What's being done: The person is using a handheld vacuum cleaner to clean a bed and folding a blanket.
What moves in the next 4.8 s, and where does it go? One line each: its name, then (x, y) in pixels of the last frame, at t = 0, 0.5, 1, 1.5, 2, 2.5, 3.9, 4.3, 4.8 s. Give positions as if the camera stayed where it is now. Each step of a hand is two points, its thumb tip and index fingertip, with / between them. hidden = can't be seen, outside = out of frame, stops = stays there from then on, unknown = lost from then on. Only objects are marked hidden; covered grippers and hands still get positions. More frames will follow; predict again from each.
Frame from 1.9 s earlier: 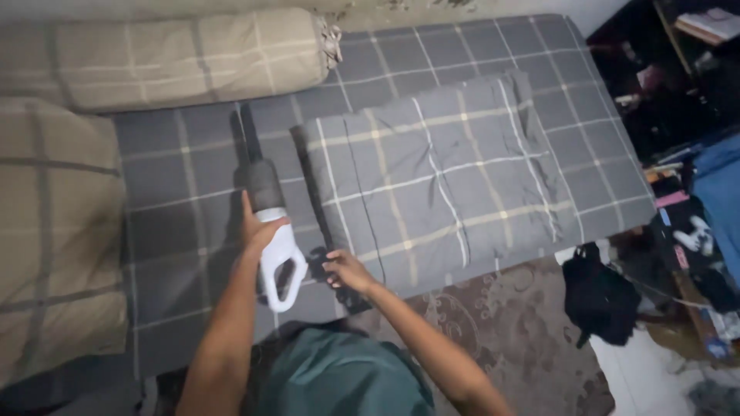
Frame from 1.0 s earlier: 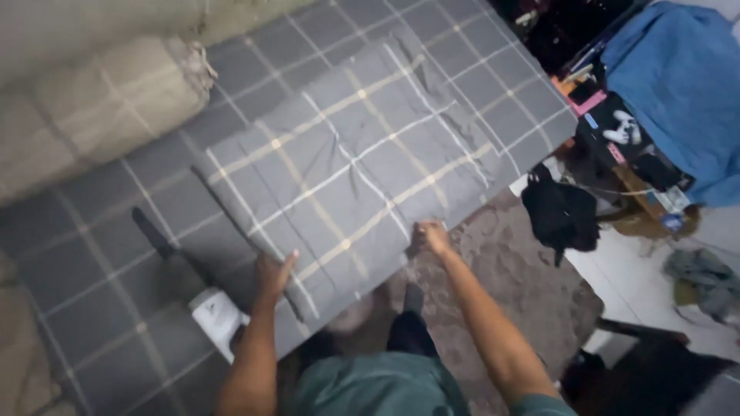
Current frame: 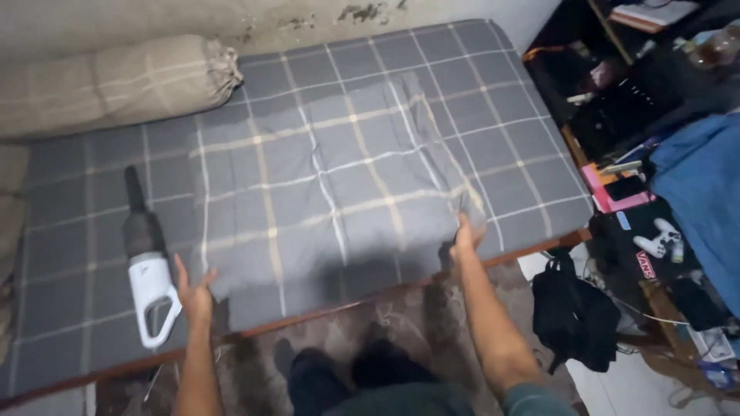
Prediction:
folded grey plaid blanket: (330, 191) (323, 230) (309, 308) (309, 230) (316, 161) (330, 168) (317, 187) (325, 182) (325, 163)
left hand: (214, 272)/(174, 255) (83, 224)/(88, 212) (51, 259)/(50, 244) (99, 166)/(99, 154) (136, 94)/(126, 87) (294, 205)/(273, 183) (215, 295)/(217, 276) (227, 299)/(226, 275) (292, 196)/(285, 176)
right hand: (460, 213)/(484, 221) (527, 164)/(547, 152) (540, 185)/(561, 175) (482, 110)/(498, 101) (435, 65)/(455, 64) (383, 174)/(394, 151) (458, 241)/(452, 231) (438, 270)/(452, 241) (375, 166)/(375, 145)

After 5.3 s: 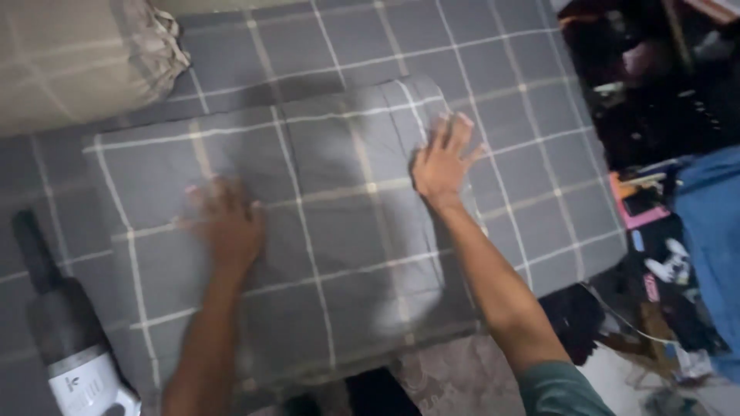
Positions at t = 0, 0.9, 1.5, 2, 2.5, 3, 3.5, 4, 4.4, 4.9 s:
white and grey handheld vacuum cleaner: (73, 350) (73, 350) (73, 350) (72, 321) (78, 320) (121, 384) outside outside outside outside
left hand: (257, 204)/(234, 178) (203, 160)/(177, 139) (129, 197)/(94, 175) (94, 349)/(29, 320) (79, 377)/(99, 358) outside outside outside outside outside
right hand: (421, 146)/(443, 115) (417, 99)/(428, 85) (419, 100)/(426, 88) (428, 242)/(449, 216) outside/(257, 387) outside outside outside outside outside

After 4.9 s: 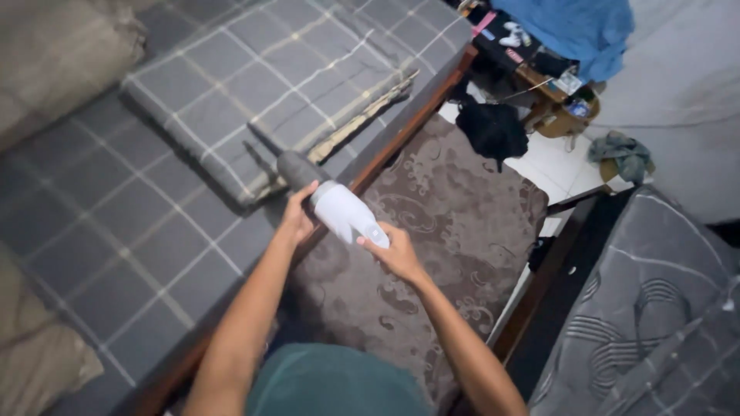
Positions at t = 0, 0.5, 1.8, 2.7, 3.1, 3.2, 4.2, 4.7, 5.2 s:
white and grey handheld vacuum cleaner: (321, 191) (289, 130) (273, 42) outside outside outside (205, 107) (208, 114) (214, 108)
left hand: (315, 182)/(328, 186) (268, 127)/(290, 133) (236, 146)/(216, 140) (291, 130)/(272, 125) (250, 134)/(237, 138) (233, 129)/(231, 140) (193, 117)/(191, 140) (192, 131)/(199, 147) (192, 123)/(196, 140)
right hand: (359, 241)/(365, 242) (335, 166)/(339, 166) (304, 65)/(313, 73) (374, 16)/(385, 16) (345, 12)/(354, 1) (310, 33)/(318, 27) (244, 119)/(251, 112) (240, 125)/(249, 121) (252, 115)/(259, 112)

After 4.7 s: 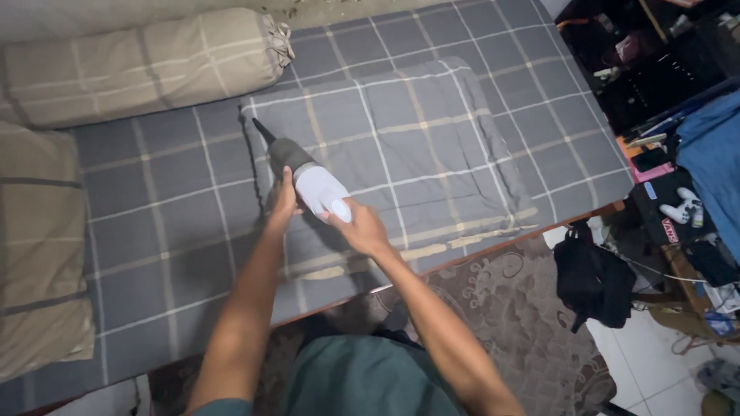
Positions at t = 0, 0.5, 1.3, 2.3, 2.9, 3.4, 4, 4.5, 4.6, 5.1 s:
white and grey handheld vacuum cleaner: (304, 171) (312, 170) (426, 145) (423, 144) (291, 197) (382, 179) (496, 143) (486, 154) (430, 166) (274, 220)
left hand: (286, 166)/(287, 175) (290, 161)/(287, 169) (325, 180)/(320, 181) (330, 165)/(329, 171) (274, 183)/(275, 188) (303, 195)/(297, 196) (345, 205)/(339, 209) (352, 208)/(347, 205) (345, 200)/(344, 197) (274, 212)/(282, 218)
right hand: (322, 214)/(336, 204) (339, 210)/(349, 202) (447, 181)/(450, 192) (435, 191)/(446, 185) (322, 236)/(335, 234) (404, 216)/(415, 212) (502, 174)/(516, 177) (493, 194)/(500, 194) (445, 210)/(457, 207) (291, 260)/(310, 249)

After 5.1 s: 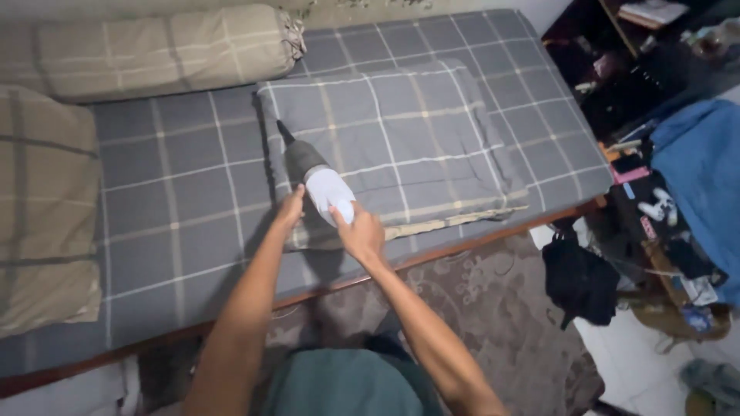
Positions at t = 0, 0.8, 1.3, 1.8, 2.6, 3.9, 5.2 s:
white and grey handheld vacuum cleaner: (314, 173) (375, 157) (459, 143) (534, 139) (526, 144) (497, 149) (297, 212)
left hand: (299, 184)/(302, 193) (347, 184)/(344, 186) (453, 155)/(451, 165) (520, 152)/(514, 158) (513, 169)/(492, 170) (508, 192)/(507, 183) (308, 258)/(314, 245)
right hand: (330, 209)/(344, 204) (389, 191)/(402, 190) (475, 179)/(482, 176) (548, 178)/(556, 170) (533, 186)/(538, 179) (509, 183)/(504, 171) (296, 250)/(296, 225)

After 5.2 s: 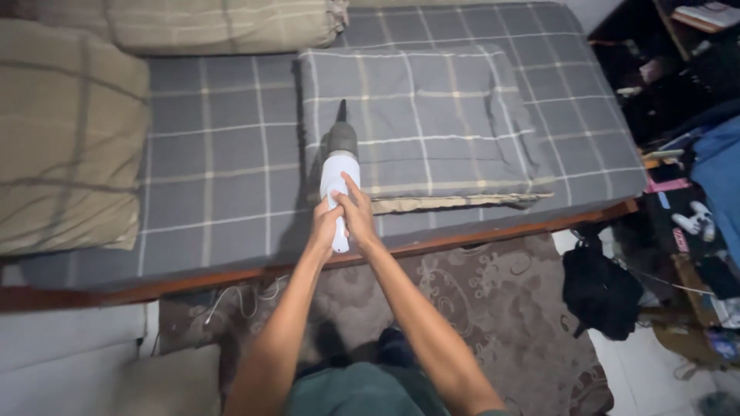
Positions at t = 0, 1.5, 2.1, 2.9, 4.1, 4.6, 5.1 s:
white and grey handheld vacuum cleaner: (341, 162) (504, 155) (591, 141) (380, 147) (566, 151) (580, 156) (507, 131)
left hand: (344, 207)/(350, 197) (393, 188)/(389, 172) (393, 195)/(385, 178) (317, 201)/(319, 180) (374, 210)/(365, 186) (386, 212)/(378, 186) (348, 196)/(340, 174)
right hand: (336, 194)/(339, 174) (521, 189)/(526, 187) (595, 176)/(604, 178) (403, 189)/(415, 181) (574, 185)/(587, 185) (601, 190)/(586, 195) (554, 172)/(527, 181)

